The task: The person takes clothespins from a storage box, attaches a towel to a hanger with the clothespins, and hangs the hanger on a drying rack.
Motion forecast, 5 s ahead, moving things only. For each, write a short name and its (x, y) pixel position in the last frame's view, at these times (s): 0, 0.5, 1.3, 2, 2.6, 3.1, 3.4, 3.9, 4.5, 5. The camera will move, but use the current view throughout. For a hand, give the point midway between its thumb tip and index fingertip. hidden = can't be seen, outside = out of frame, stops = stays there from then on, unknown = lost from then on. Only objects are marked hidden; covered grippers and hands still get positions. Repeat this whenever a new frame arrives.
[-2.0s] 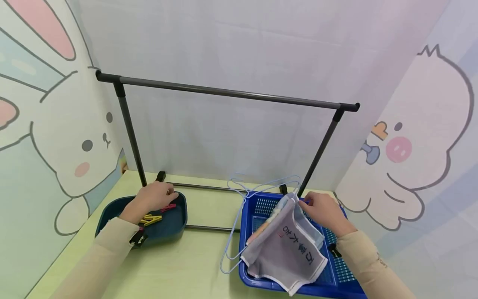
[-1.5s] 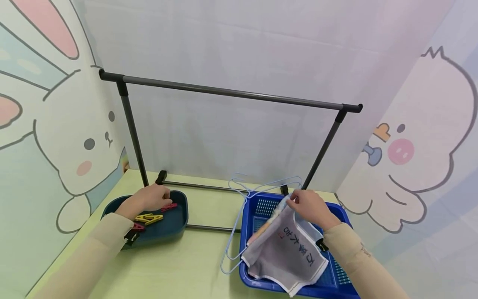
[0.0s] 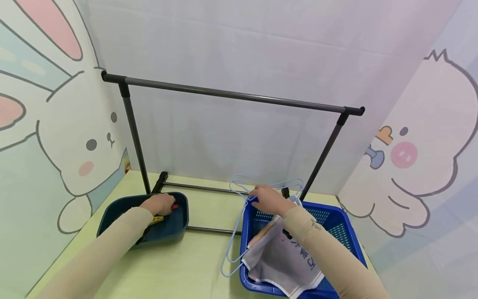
light blue wire hanger: (250, 194) (249, 194) (247, 193) (247, 192) (248, 190) (247, 188) (247, 189) (253, 188) (270, 184) (280, 180)
red clothespin: (174, 206) (174, 206) (174, 212) (177, 209) (178, 211) (178, 210) (178, 208) (176, 203) (182, 195) (186, 196)
left hand: (168, 213) (166, 214) (165, 216) (170, 220) (168, 216) (172, 211) (171, 212) (169, 206) (176, 197) (186, 195)
right hand: (250, 203) (249, 204) (250, 203) (247, 200) (247, 194) (247, 193) (248, 193) (254, 191) (272, 187) (284, 182)

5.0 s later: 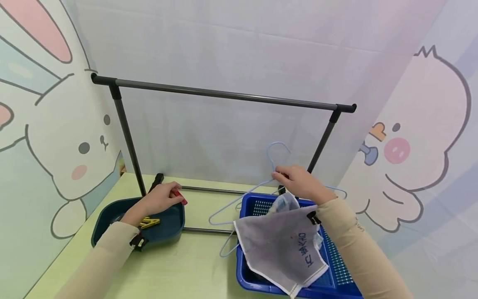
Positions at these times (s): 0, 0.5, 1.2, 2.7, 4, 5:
light blue wire hanger: (274, 179) (290, 171) (306, 164) (285, 162) stops
gray towel with lettering: (282, 247) (285, 242) (286, 235) (280, 231) stops
red clothespin: (180, 197) (191, 188) (202, 184) (237, 182) (244, 186) (244, 185)
left hand: (180, 196) (189, 189) (201, 182) (238, 184) (248, 189) unknown
right hand: (278, 181) (292, 171) (308, 162) (288, 161) stops

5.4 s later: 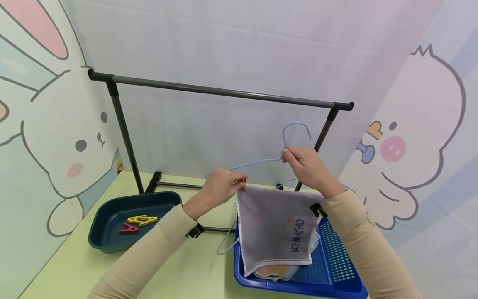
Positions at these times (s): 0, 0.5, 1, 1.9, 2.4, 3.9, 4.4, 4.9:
light blue wire hanger: (282, 159) (280, 160) (278, 160) (286, 158) (296, 155) (311, 140) (313, 136) (311, 135)
gray towel with lettering: (278, 227) (277, 227) (275, 228) (278, 228) (283, 227) (285, 210) (285, 208) (283, 206)
red clothespin: (243, 183) (242, 185) (240, 184) (245, 183) (252, 179) (259, 162) (259, 158) (258, 157)
left hand: (248, 186) (247, 188) (245, 190) (231, 181) (192, 188) (152, 224) (149, 224) (147, 224)
right hand: (283, 158) (281, 158) (280, 158) (288, 155) (300, 151) (316, 137) (319, 132) (316, 132)

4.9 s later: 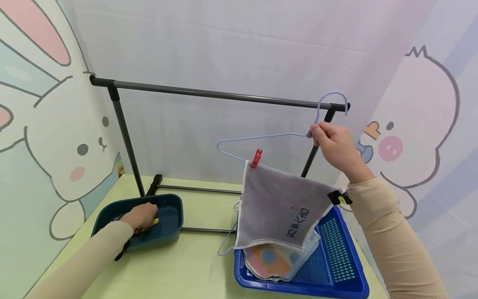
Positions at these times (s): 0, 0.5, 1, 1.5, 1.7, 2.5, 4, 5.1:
light blue wire hanger: (308, 135) (301, 136) (299, 136) (297, 136) (297, 136) (296, 137) (285, 146) (283, 142)
gray towel with lettering: (282, 206) (279, 206) (278, 207) (276, 206) (277, 206) (276, 207) (272, 212) (272, 210)
red clothespin: (256, 158) (251, 159) (249, 160) (247, 161) (247, 161) (248, 161) (242, 169) (241, 163)
yellow clothespin: (155, 221) (155, 218) (158, 214) (162, 209) (165, 207) (184, 192) (213, 190) (250, 186)
left hand: (148, 226) (150, 222) (153, 218) (158, 214) (162, 211) (185, 194) (210, 198) (248, 192)
right hand: (312, 132) (306, 133) (304, 133) (302, 133) (302, 132) (300, 133) (288, 143) (286, 138)

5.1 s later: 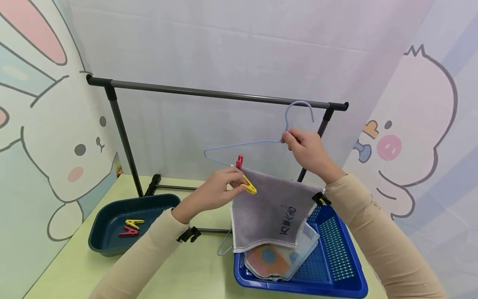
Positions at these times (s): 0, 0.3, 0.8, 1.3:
yellow clothespin: (249, 186) (253, 185) (259, 258) (259, 258)
left hand: (246, 192) (251, 188) (253, 195) (254, 201)

